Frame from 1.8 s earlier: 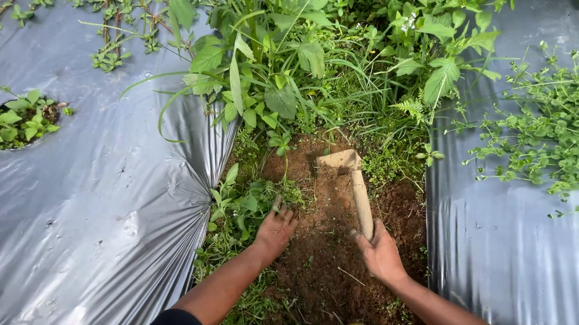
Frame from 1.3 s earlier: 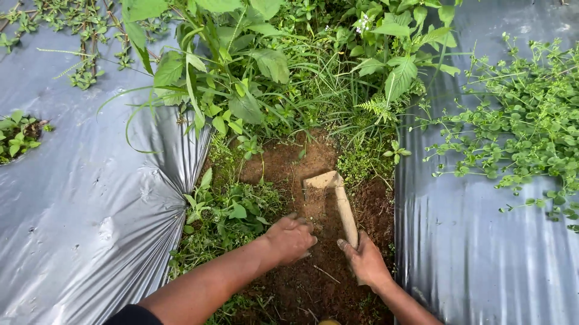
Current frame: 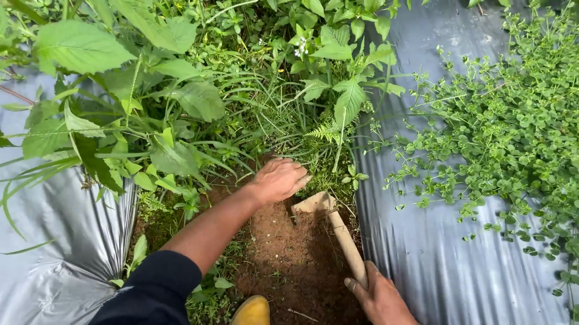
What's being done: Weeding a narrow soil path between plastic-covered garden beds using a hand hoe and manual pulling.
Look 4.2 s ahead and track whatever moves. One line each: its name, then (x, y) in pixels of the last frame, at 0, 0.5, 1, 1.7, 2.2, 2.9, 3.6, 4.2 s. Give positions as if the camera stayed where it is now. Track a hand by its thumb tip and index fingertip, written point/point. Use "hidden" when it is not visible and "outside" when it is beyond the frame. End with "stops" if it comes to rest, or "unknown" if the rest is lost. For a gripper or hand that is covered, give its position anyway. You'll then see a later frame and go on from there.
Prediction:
hand hoe with wooden handle: (340, 230) (376, 171) (375, 187) (334, 235) (342, 227) (354, 227) (370, 229) (342, 153)
left hand: (307, 182)/(297, 187) (316, 225)/(331, 208) (291, 181)/(302, 178) (265, 220)/(266, 202) (296, 200)/(304, 193) (306, 223)/(305, 215) (301, 146)/(322, 138) (285, 165)/(295, 159)
right hand: (346, 280)/(362, 267) (368, 224)/(381, 234) (344, 232)/(354, 242) (314, 277)/(326, 285) (320, 271)/(333, 277) (327, 267)/(339, 277) (332, 260)/(343, 270) (317, 196)/(328, 198)

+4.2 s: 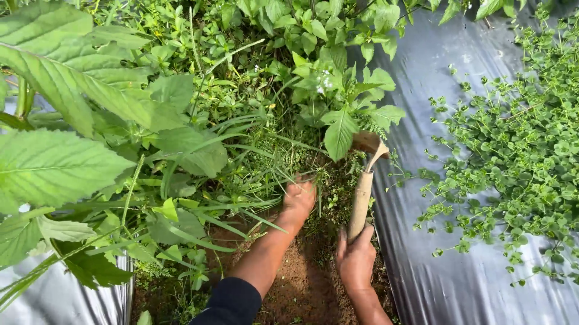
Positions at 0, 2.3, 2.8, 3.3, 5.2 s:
hand hoe with wooden handle: (365, 184) (336, 195) (321, 228) (300, 238) (325, 253)
bunch of grassy weeds: (267, 172) (267, 172) (256, 210) (238, 227) (241, 239)
left hand: (295, 189)/(303, 181) (251, 231)/(262, 220) (268, 242)/(276, 227) (273, 232)/(270, 204) (291, 243)/(309, 225)
right hand: (341, 235)/(353, 236) (317, 244)/(323, 242) (302, 276)/(305, 268) (293, 287)/(301, 283) (323, 304)/(339, 289)

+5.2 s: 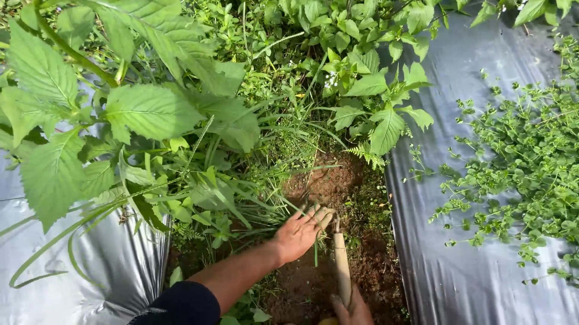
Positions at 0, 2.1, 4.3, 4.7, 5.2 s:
hand hoe with wooden handle: (339, 246) (317, 215) (327, 166) (320, 163) (319, 177)
bunch of grassy weeds: (267, 212) (247, 192) (254, 197) stops
left hand: (308, 232)/(326, 217) (246, 223)/(267, 207) (271, 238)/(274, 221) (262, 232)/(275, 221) (257, 239)/(273, 222)
right hand: (332, 291)/(349, 281) (317, 263)/(325, 252) (321, 201)/(331, 184) (318, 202)/(324, 188) (317, 219)/(323, 206)

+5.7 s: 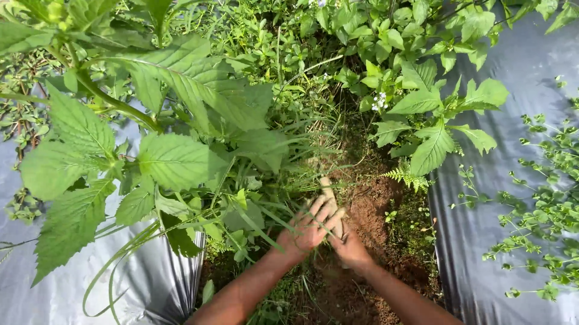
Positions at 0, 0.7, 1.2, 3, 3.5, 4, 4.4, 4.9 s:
hand hoe with wooden handle: (327, 191) (373, 161) (336, 189) (359, 235) (328, 290) (305, 269) (336, 227) (337, 236)
tall broad-leaved weed: (131, 140) (131, 140) (131, 140) (131, 140) (131, 140) (131, 140) (131, 140) (73, 164)
bunch of grassy weeds: (289, 203) (290, 207) (290, 206) (297, 229) (277, 250) (265, 260) (250, 253) (253, 240)
left hand: (322, 230)/(340, 212) (308, 200)/(309, 187) (308, 204)/(309, 199) (305, 248)/(292, 228) (294, 261)/(302, 259) (257, 274)/(249, 259) (279, 271)/(282, 243) (216, 187)/(217, 159)
right hand: (332, 232)/(339, 222) (347, 212)/(360, 201) (342, 239)/(347, 221) (353, 288)/(360, 276) outside/(345, 318) outside/(338, 296) (333, 280)/(345, 265) (334, 287)/(345, 270)

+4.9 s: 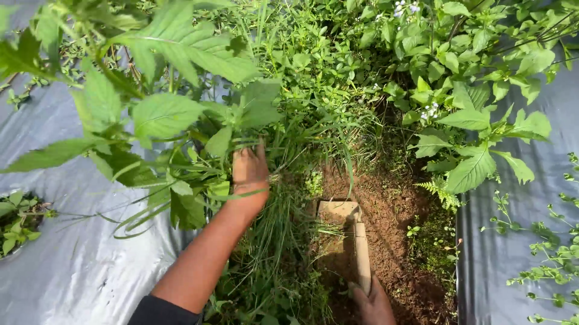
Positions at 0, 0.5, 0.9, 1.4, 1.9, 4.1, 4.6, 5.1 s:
hand hoe with wooden handle: (360, 237) (358, 225) (342, 168) (305, 186) (312, 186) (333, 167) (321, 176) (314, 219)
tall broad-leaved weed: (163, 113) (147, 272) (180, 284) (193, 285) (188, 282) (185, 293) (191, 294) (197, 298)
bunch of grassy weeds: (276, 226) (287, 221) (296, 224) (296, 219) (296, 221) (299, 233) (300, 235) (308, 252)
left hand: (252, 170)/(259, 144) (266, 220)/(256, 202) (292, 232)/(265, 210) (299, 232)/(274, 218) (295, 236)/(273, 220) (273, 246)/(278, 233) (293, 246)/(289, 241) (302, 256)/(301, 249)
right hand: (351, 282)/(362, 270) (349, 276)/(357, 274) (334, 223)/(343, 219) (322, 226)/(323, 215) (327, 232)/(327, 225) (330, 217)/(338, 214) (324, 225)/(331, 217) (332, 266)/(335, 247)

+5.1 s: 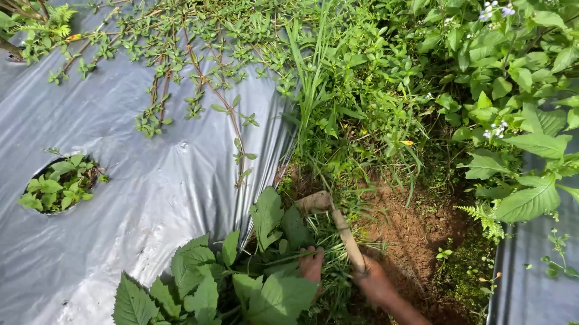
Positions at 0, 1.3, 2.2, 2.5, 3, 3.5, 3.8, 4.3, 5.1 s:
hand hoe with wooden handle: (340, 222) (380, 180) (352, 245) (401, 198) (373, 235) (363, 264) (354, 226) (339, 219) (475, 91)
tall broad-leaved weed: (222, 280) (227, 274) (227, 269) (224, 268) (231, 268) (228, 271) (218, 276) (218, 267) (217, 257)
bunch of grassy weeds: (327, 253) (338, 260) (335, 278) (339, 268) (338, 265) (336, 272) (322, 258) (318, 253) (328, 242)
left hand: (320, 255)/(321, 249) (322, 266)/(322, 266) (334, 261)/(344, 239) (336, 274)/(333, 237) (334, 269)/(330, 238) (330, 272)/(331, 241) (334, 246)/(316, 232) (319, 243)/(304, 240) (318, 240)/(305, 247)
right hand: (354, 272)/(358, 254) (370, 227)/(373, 218) (357, 301)/(357, 274) (383, 251)/(395, 236) (364, 285)/(371, 271) (349, 317)/(373, 300) (348, 289)/(353, 273) (340, 271)/(357, 250) (443, 164)/(461, 162)

